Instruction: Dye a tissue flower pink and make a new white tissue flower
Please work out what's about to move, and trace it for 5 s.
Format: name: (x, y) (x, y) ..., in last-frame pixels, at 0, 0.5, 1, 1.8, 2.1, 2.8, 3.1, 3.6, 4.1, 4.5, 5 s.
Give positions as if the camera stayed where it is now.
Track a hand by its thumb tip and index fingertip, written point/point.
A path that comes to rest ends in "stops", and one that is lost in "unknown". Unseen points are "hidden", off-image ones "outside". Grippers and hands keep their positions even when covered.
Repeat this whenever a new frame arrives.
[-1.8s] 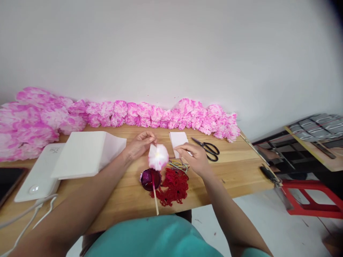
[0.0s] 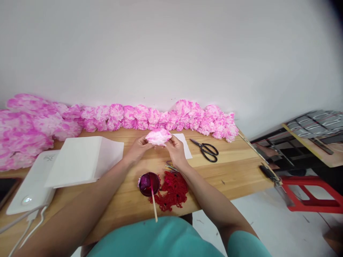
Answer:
pink-dyed tissue flower: (159, 137) (158, 142) (160, 142) (156, 140) (158, 144) (160, 144) (159, 143) (159, 145) (171, 128) (189, 102) (197, 103)
left hand: (157, 143)/(156, 140) (156, 145)/(156, 140) (156, 145)/(156, 142) (157, 145)/(153, 141) (161, 151)/(156, 145) (158, 146)/(155, 139) (157, 146)/(156, 143) (158, 148)/(158, 144) (155, 143)/(153, 134) (165, 131)/(167, 124) (180, 113)/(174, 113)
right hand: (162, 140)/(161, 139) (162, 145)/(162, 142) (162, 145)/(162, 143) (162, 144)/(162, 141) (161, 148)/(159, 140) (161, 147)/(161, 142) (160, 147)/(160, 143) (159, 148)/(159, 144) (174, 132)/(173, 130) (193, 106)/(192, 105) (197, 109)/(198, 107)

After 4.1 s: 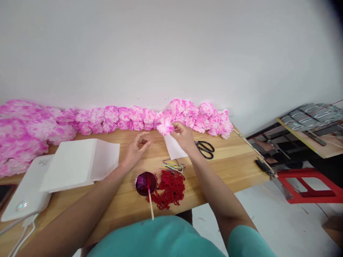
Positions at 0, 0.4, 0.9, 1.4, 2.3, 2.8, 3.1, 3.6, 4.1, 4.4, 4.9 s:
pink-dyed tissue flower: (165, 127) (182, 101) (189, 101) (179, 107) (177, 110) (175, 110) (182, 103) (165, 108) (166, 111) stops
left hand: (150, 142)/(149, 134) (159, 130)/(162, 123) (174, 112)/(169, 113) (173, 120)/(170, 117) (167, 118)/(170, 118) (164, 120)/(165, 121) (163, 124)/(163, 123) (161, 125)/(163, 125) (160, 125)/(162, 124) (161, 125)/(163, 124) (156, 116)/(153, 110)
right hand: (169, 131)/(168, 129) (185, 105)/(185, 104) (190, 107)/(190, 105) (182, 110)/(182, 109) (176, 119)/(177, 118) (176, 119)/(177, 117) (185, 107)/(184, 105) (173, 107)/(166, 106) (175, 109)/(168, 109) (179, 107)/(171, 102) (181, 116)/(178, 107)

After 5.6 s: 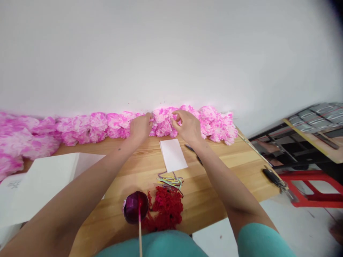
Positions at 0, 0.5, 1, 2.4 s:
left hand: (149, 122)/(150, 119) (149, 122)/(149, 119) (147, 123)/(148, 120) (145, 133)/(146, 129)
right hand: (173, 119)/(171, 115) (166, 117)/(164, 118) (166, 117)/(165, 118) (181, 157)/(178, 154)

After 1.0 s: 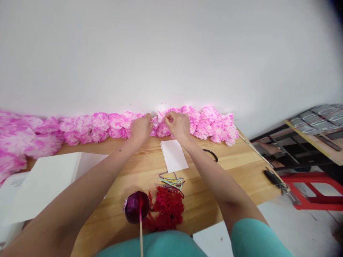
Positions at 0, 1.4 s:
pink-dyed tissue flower: (162, 114) (162, 121)
left hand: (148, 123)/(149, 120) (147, 133)/(147, 129)
right hand: (167, 117)/(165, 119) (181, 158)/(178, 155)

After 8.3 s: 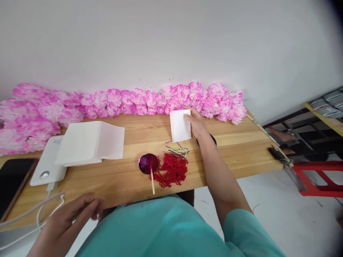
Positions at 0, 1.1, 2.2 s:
left hand: (101, 197)/(103, 207) (140, 131)/(143, 126) (95, 196)/(110, 181)
right hand: (184, 116)/(184, 108) (192, 110)/(190, 104) (187, 110)/(185, 105)

